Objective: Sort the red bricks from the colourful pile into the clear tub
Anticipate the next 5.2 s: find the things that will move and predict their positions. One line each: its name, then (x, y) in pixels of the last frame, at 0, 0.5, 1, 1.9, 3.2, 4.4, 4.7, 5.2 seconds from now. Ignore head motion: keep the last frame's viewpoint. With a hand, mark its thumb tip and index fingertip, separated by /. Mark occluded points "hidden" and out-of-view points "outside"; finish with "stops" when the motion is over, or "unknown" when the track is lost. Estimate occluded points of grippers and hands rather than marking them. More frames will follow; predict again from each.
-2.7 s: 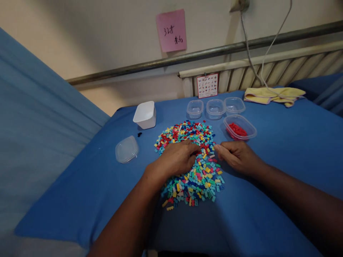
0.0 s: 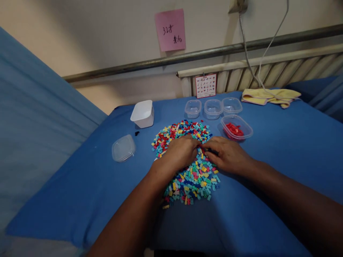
small red brick: (202, 146) (202, 146) (202, 146) (207, 144) (239, 121) hidden hidden hidden
left hand: (194, 149)/(199, 147) (193, 150)/(196, 149) (195, 150)/(193, 151) (192, 149)/(192, 150) (229, 129)/(229, 130) (200, 148)/(201, 149) (197, 149)/(201, 152) (196, 145)/(200, 146)
right hand: (205, 153)/(201, 151) (205, 155)/(204, 154) (209, 152)/(203, 152) (214, 149)/(204, 145) (243, 123)/(235, 121) (215, 149)/(209, 150) stops

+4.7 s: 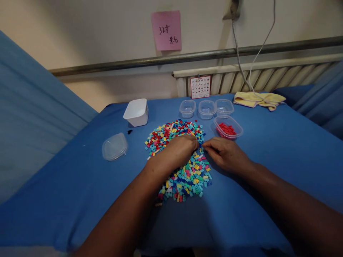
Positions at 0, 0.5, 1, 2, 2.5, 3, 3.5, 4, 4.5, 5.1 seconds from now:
small red brick: hidden hidden hidden (200, 144) (202, 146) (227, 124) hidden hidden hidden hidden
left hand: (191, 148)/(194, 152) (190, 145)/(194, 145) (190, 146)/(194, 147) (203, 148)/(207, 136) (203, 149)/(210, 135) (160, 143)/(163, 144) (172, 146)/(177, 146) (176, 150)/(177, 152) (175, 153)/(176, 154) (171, 156)/(172, 158)
right hand: (208, 149)/(202, 149) (206, 149)/(200, 148) (205, 149)/(200, 149) (202, 148)/(197, 147) (208, 146)/(205, 146) (227, 129)/(224, 126) (192, 160)/(184, 148) (189, 169)/(177, 156) (188, 165)/(178, 152) (184, 157)/(181, 156)

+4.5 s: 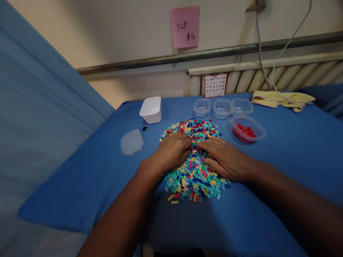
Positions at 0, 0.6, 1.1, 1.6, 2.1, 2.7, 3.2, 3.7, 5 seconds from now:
small red brick: hidden hidden hidden (194, 147) (202, 142) (216, 133) hidden hidden hidden
left hand: (190, 150)/(191, 151) (186, 153)/(186, 155) (184, 154)/(184, 154) (193, 149)/(194, 148) (204, 143)/(203, 148) (196, 141)/(198, 145) (165, 145)/(170, 146) (171, 149)/(173, 151) (175, 154)/(178, 155)
right hand: (204, 163)/(194, 149) (199, 154)/(195, 153) (200, 153)/(200, 155) (202, 151)/(199, 148) (205, 146)/(200, 143) (220, 137)/(216, 135) (250, 124)/(250, 121) (214, 148)/(209, 147) (210, 155)/(206, 155)

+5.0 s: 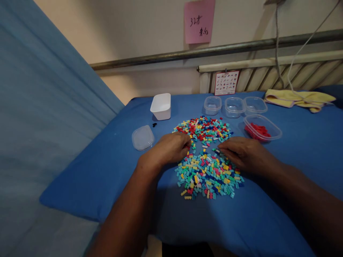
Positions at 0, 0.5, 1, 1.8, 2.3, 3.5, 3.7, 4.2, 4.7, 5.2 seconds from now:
small red brick: hidden (208, 145) (214, 147) (261, 120) hidden hidden hidden hidden hidden hidden
small red brick: hidden hidden hidden hidden hidden (215, 148) (238, 125) hidden hidden hidden
left hand: (186, 149)/(189, 150) (208, 149)/(207, 147) (216, 146)/(214, 144) (188, 141)/(191, 145) (186, 144)/(189, 146) (211, 145)/(208, 142) (199, 137)/(203, 135) (201, 139)/(200, 141) (215, 141)/(211, 141) (218, 143)/(217, 143)
right hand: (223, 152)/(218, 151) (216, 153)/(209, 146) (217, 150)/(213, 146) (262, 122)/(262, 121) (244, 130)/(242, 129) (220, 152)/(216, 149) (241, 131)/(238, 127) (251, 125)/(251, 116) (219, 146)/(214, 138) (219, 145)/(215, 143)

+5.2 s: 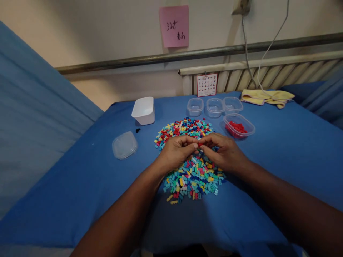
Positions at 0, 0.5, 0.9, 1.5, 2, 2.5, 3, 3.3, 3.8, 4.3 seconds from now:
small red brick: (199, 145) (232, 122) hidden hidden hidden hidden hidden hidden hidden hidden
left hand: (200, 146)/(201, 145) (178, 137)/(178, 140) (153, 146)/(155, 142) (166, 143)/(169, 144) (168, 145)/(171, 148) (175, 151)/(176, 154) (167, 145)/(171, 145) (168, 147)/(173, 147) (170, 153)/(175, 150) (195, 151)/(192, 148)
right hand: (202, 148)/(198, 146) (234, 122)/(229, 120) (228, 130)/(223, 124) (202, 147)/(197, 137) (205, 151)/(195, 146) (203, 156)/(202, 159) (199, 150)/(198, 151) (204, 152)/(201, 153) (203, 151)/(199, 151) (195, 150)/(195, 147)

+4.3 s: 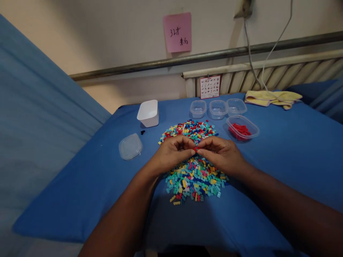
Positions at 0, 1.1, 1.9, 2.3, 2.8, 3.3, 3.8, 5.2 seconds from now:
small red brick: (196, 150) (202, 143) (231, 129) hidden hidden hidden hidden hidden
left hand: (198, 153)/(194, 150) (190, 144)/(190, 140) unknown
right hand: (198, 151)/(197, 149) (202, 147)/(203, 144) (233, 130)/(231, 127) (201, 149)/(188, 144) (203, 149)/(196, 147) (204, 148)/(200, 146) (205, 150)/(197, 151) (196, 150)/(194, 150)

